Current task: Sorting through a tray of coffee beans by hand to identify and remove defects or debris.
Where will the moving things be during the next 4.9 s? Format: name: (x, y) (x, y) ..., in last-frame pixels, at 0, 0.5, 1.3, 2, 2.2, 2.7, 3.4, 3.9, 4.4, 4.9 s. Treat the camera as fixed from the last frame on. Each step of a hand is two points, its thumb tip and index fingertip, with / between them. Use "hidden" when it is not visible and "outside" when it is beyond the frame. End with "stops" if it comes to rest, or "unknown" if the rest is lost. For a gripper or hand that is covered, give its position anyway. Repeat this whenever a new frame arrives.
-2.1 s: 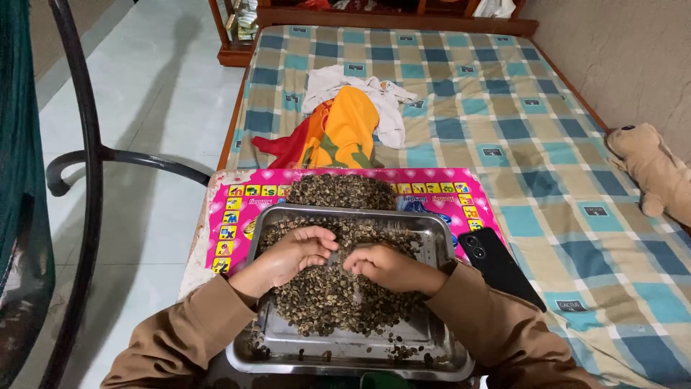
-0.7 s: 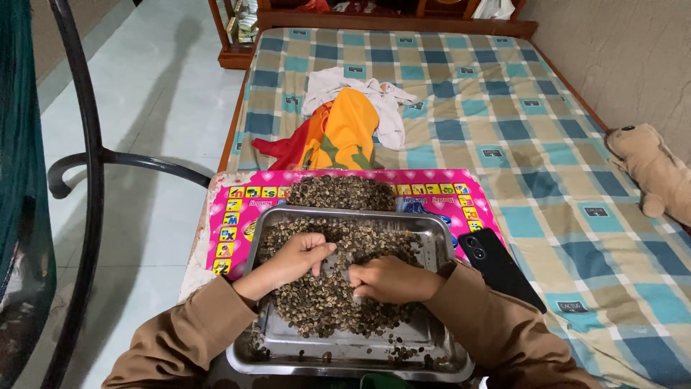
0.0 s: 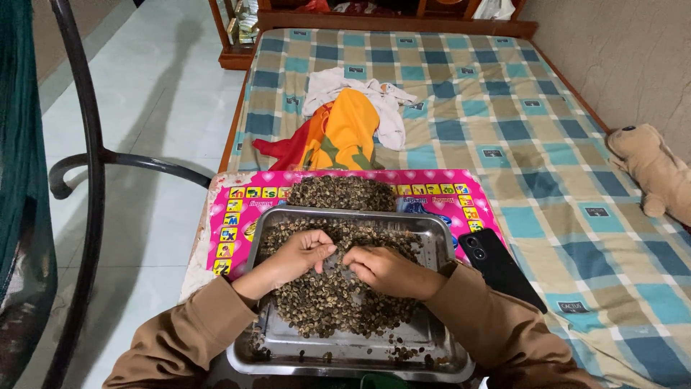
left hand: (333, 247)/(332, 254) (333, 287)/(319, 285) (327, 232)/(325, 253) (333, 289)/(330, 270) (338, 292)/(332, 260) (341, 265)/(334, 272) (332, 242)/(333, 260) (344, 281)/(339, 271) (328, 288)/(318, 283) (327, 305)/(322, 293)
right hand: (350, 266)/(349, 266) (354, 272)/(357, 276) (351, 262)/(345, 258) (357, 285)/(355, 277) (355, 281)/(362, 279) (354, 263)/(352, 266) (351, 270)/(341, 263) (361, 238)/(363, 257) (356, 307)/(357, 283) (359, 262)/(353, 263)

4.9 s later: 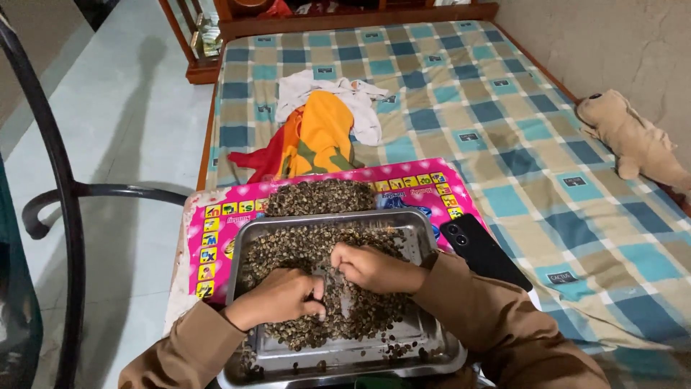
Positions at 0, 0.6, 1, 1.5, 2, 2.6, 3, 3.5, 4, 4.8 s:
left hand: (319, 313)/(313, 302) (303, 240)/(306, 260) (312, 238)/(303, 224) (300, 237)/(307, 241) (317, 228)/(301, 235) (301, 227)/(314, 236) (323, 257)/(310, 259) (304, 224)/(299, 242) (330, 275)/(311, 279) (316, 236)/(314, 257)
right hand: (344, 267)/(339, 268) (350, 273)/(344, 264) (360, 218)/(347, 216) (349, 255)/(354, 256) (357, 215)/(348, 218) (346, 251)/(352, 254) (351, 272)/(337, 256) (351, 282)/(333, 263) (357, 235)/(347, 237) (346, 264)/(338, 265)

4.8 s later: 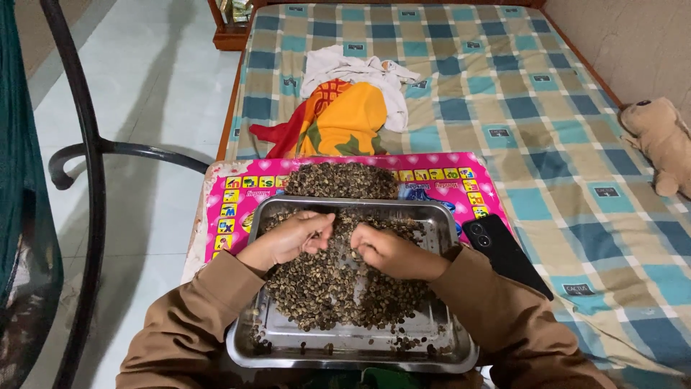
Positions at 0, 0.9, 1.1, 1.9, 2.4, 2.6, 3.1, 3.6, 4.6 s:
black smartphone: (505, 255) (505, 255) (505, 255) (505, 255) (505, 255) (505, 255) (505, 255) (505, 255) (504, 237)
left hand: (333, 215)/(329, 236) (326, 216)/(330, 223) (327, 207)/(325, 226) (331, 212)/(329, 224) (338, 238)/(334, 214) (331, 237)/(325, 229) (323, 210)/(328, 219) (343, 154)/(346, 156) (295, 253)/(301, 244)
right hand: (361, 246)/(353, 247) (359, 280)/(354, 256) (361, 245)/(353, 240) (370, 235)/(369, 228) (378, 199)/(376, 223) (359, 259)/(361, 243) (367, 231)/(358, 237) (344, 160)/(342, 156) (485, 245)/(504, 226)

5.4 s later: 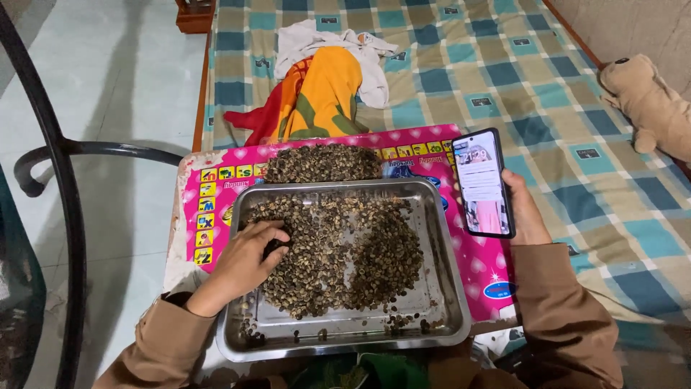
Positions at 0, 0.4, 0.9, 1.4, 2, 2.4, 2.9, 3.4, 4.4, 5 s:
black smartphone: (483, 184) (485, 186) (471, 200) (463, 201) (472, 207) stops
left hand: (282, 250)/(288, 240) (285, 250)/(288, 241) (282, 250)/(288, 240) (295, 250)/(299, 230) (319, 236)/(323, 240) (328, 260)/(327, 257) (312, 206)/(321, 206) (333, 282)/(329, 261) (327, 259)/(311, 247) (300, 192)/(309, 229)
right hand: (507, 169)/(474, 171) (505, 166)/(477, 173) (454, 206)/(468, 189) (428, 196)/(433, 171) (356, 223)/(362, 228) (352, 242)/(352, 239) (349, 221)/(345, 226) (354, 236)/(344, 230) (353, 217)/(346, 222) (354, 269)/(334, 238)

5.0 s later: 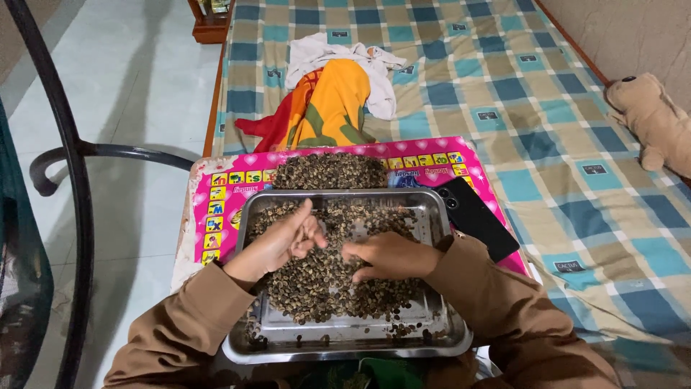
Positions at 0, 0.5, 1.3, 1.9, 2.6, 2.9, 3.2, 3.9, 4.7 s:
loose heap of coffee beans: (334, 264) (334, 264) (334, 264) (334, 264) (334, 264) (335, 262) (335, 262) (335, 262) (334, 249)
left hand: (306, 198)/(313, 233) (336, 293)/(325, 286) (342, 283)/(346, 273) (326, 239)/(315, 242) (332, 242)/(321, 242) (324, 234)/(333, 229) (324, 237)/(333, 219) (323, 170)/(340, 167) (339, 274)/(349, 236)
right hand: (357, 275)/(338, 243) (363, 224)/(349, 231) (358, 224)/(347, 225) (355, 276)/(350, 269) (354, 241)/(347, 235) (348, 281)/(338, 245) (352, 248)/(341, 242) (358, 173)/(348, 172) (381, 245)/(361, 228)

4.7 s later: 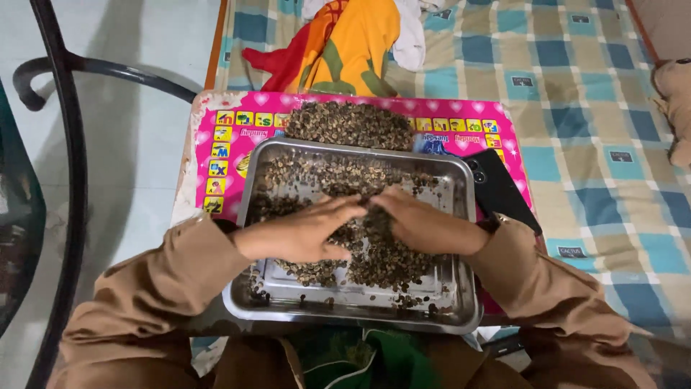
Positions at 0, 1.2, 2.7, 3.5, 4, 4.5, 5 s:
loose heap of coffee beans: (345, 221) (344, 224) (343, 207) (314, 192) (301, 164) (301, 164) (333, 201)
left hand: (352, 251)/(365, 209) (303, 299)/(340, 291) (279, 174)/(280, 155) (381, 262)/(406, 250) (321, 242)/(342, 242) (343, 200)/(363, 192) (337, 188)/(344, 174)
right hand: (393, 221)/(373, 199) (395, 309)/(369, 306) (352, 296)/(320, 298) (373, 200)/(365, 198) (386, 174)/(380, 172) (378, 170)/(371, 168) (366, 185)/(361, 181)

